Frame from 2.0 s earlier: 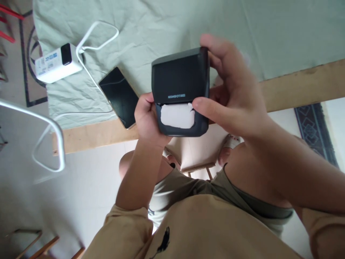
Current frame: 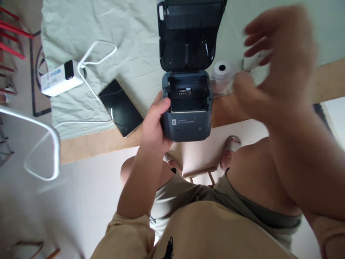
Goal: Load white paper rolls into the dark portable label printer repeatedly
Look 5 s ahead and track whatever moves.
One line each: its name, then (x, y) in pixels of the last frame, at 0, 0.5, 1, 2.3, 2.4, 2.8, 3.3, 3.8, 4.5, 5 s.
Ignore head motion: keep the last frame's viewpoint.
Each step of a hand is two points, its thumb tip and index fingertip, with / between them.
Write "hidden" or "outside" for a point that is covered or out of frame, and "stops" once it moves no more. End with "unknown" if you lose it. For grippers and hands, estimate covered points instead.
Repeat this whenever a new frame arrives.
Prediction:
white paper roll with narrow core: (222, 76) (231, 53) (198, 92) (184, 127) (185, 129) (182, 134) (179, 125) (180, 123) (180, 108) (187, 108)
left hand: (169, 97)/(179, 90) (164, 98)/(176, 93) (175, 103)/(179, 89) (185, 116)/(162, 79) (183, 117)/(163, 78) (173, 103)/(173, 86) (152, 92)/(176, 92) (156, 100)/(164, 96) (151, 96)/(168, 96) (167, 99)/(173, 84)
right hand: (238, 80)/(237, 36) (238, 71)/(257, 10) (199, 101)/(186, 82) (198, 114)/(193, 89) (195, 109)/(193, 71) (188, 114)/(187, 72) (189, 109)/(191, 64) (193, 98)/(192, 62) (191, 65)/(199, 38) (186, 104)/(191, 96)

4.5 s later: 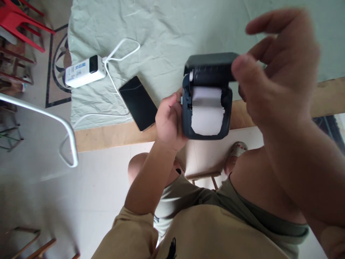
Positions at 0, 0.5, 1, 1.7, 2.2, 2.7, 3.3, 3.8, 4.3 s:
white paper roll with wide black core: (291, 57) (291, 57) (291, 57) (291, 57) (299, 48) (254, 73) (229, 94) (217, 106) (212, 127)
white paper roll with narrow core: (207, 104) (212, 106) (294, 46) (245, 79) stops
left hand: (177, 92)/(194, 93) (194, 96)/(201, 82) (186, 92)/(198, 90) (187, 91)/(201, 87) (186, 91)/(200, 86) (195, 91)/(203, 84) (199, 95)/(204, 82) (208, 111)/(204, 87) (200, 103)/(201, 85)
right hand: (228, 63)/(237, 39) (209, 103)/(213, 96) (326, 21)/(265, 47) (248, 84)/(264, 50) (281, 67)/(315, 10) (233, 92)/(245, 51) (227, 96)/(226, 99) (256, 78)/(271, 25) unknown

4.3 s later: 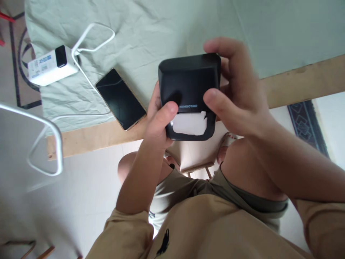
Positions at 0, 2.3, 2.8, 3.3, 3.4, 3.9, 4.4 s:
white paper roll with wide black core: (189, 121) (187, 94) (196, 98) (307, 7) (300, 6) (255, 36) (260, 36)
left hand: (179, 96)/(180, 76) (167, 89)/(175, 84) (180, 88)/(184, 78) (174, 86)/(184, 72) (174, 87)/(184, 72) (169, 85)/(180, 62) unknown

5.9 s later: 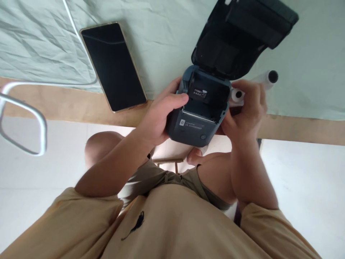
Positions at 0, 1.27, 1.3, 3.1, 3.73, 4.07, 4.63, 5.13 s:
dark portable label printer: (199, 105) (198, 105) (196, 108) (203, 108) (199, 109) (197, 110) (198, 110) (203, 112)
white paper roll with narrow core: (236, 98) (240, 94) (227, 98) (197, 133) (194, 130) (190, 132) (194, 112) (202, 110)
left hand: (188, 93)/(199, 82) (188, 93)/(195, 78) (189, 94)/(195, 78) (195, 118)/(190, 68) (180, 92)/(193, 87) (172, 93)/(177, 98) (172, 84)/(188, 95) (197, 102)/(201, 84)
right hand: (223, 102)/(230, 86) (227, 110)/(264, 56) (223, 109)/(252, 62) unknown

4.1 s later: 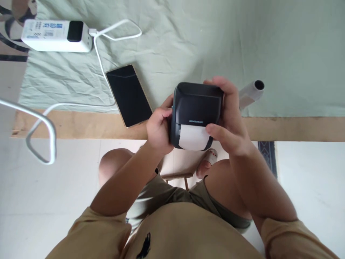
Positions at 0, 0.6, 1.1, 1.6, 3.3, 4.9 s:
dark portable label printer: (196, 116) (197, 116) (202, 118) (199, 115) (198, 113) (203, 117)
white paper roll with wide black core: (250, 95) (250, 95) (250, 95) (250, 95) (213, 100) (199, 138)
white paper roll with narrow core: (194, 137) (194, 119) (203, 118) (279, 83) hidden hidden
left hand: (174, 106)/(179, 109) (174, 99)/(188, 106) (195, 110)/(197, 97) (187, 104)/(192, 98) (191, 104)/(194, 94) (192, 110)/(196, 97)
right hand: (205, 129)/(213, 80) (214, 102)/(236, 67) (207, 113)/(204, 109) (274, 83)/(257, 67) (214, 110)/(217, 96) (210, 129)/(221, 86)

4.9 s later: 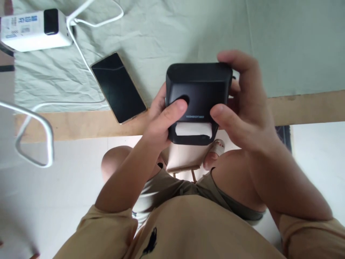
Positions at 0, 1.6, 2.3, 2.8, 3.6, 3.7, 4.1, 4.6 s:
dark portable label printer: (197, 103) (189, 95) (198, 104) (197, 100) (198, 98) (198, 98) (195, 97) (198, 99)
white paper roll with wide black core: (194, 129) (185, 112) (202, 102) (225, 92) (271, 72) (284, 66) stops
white paper roll with narrow core: hidden hidden hidden (233, 86) (233, 86) (228, 83) (248, 70) (214, 82)
left hand: (181, 94)/(188, 78) (156, 78)/(185, 87) (184, 95)/(191, 90) (180, 89)/(197, 87) (176, 85)/(195, 97) (176, 85)/(195, 96) (172, 86)/(195, 92) (182, 89)/(196, 90)
right hand: (206, 116)/(218, 59) (203, 102)/(220, 43) (203, 102)/(199, 86) unknown

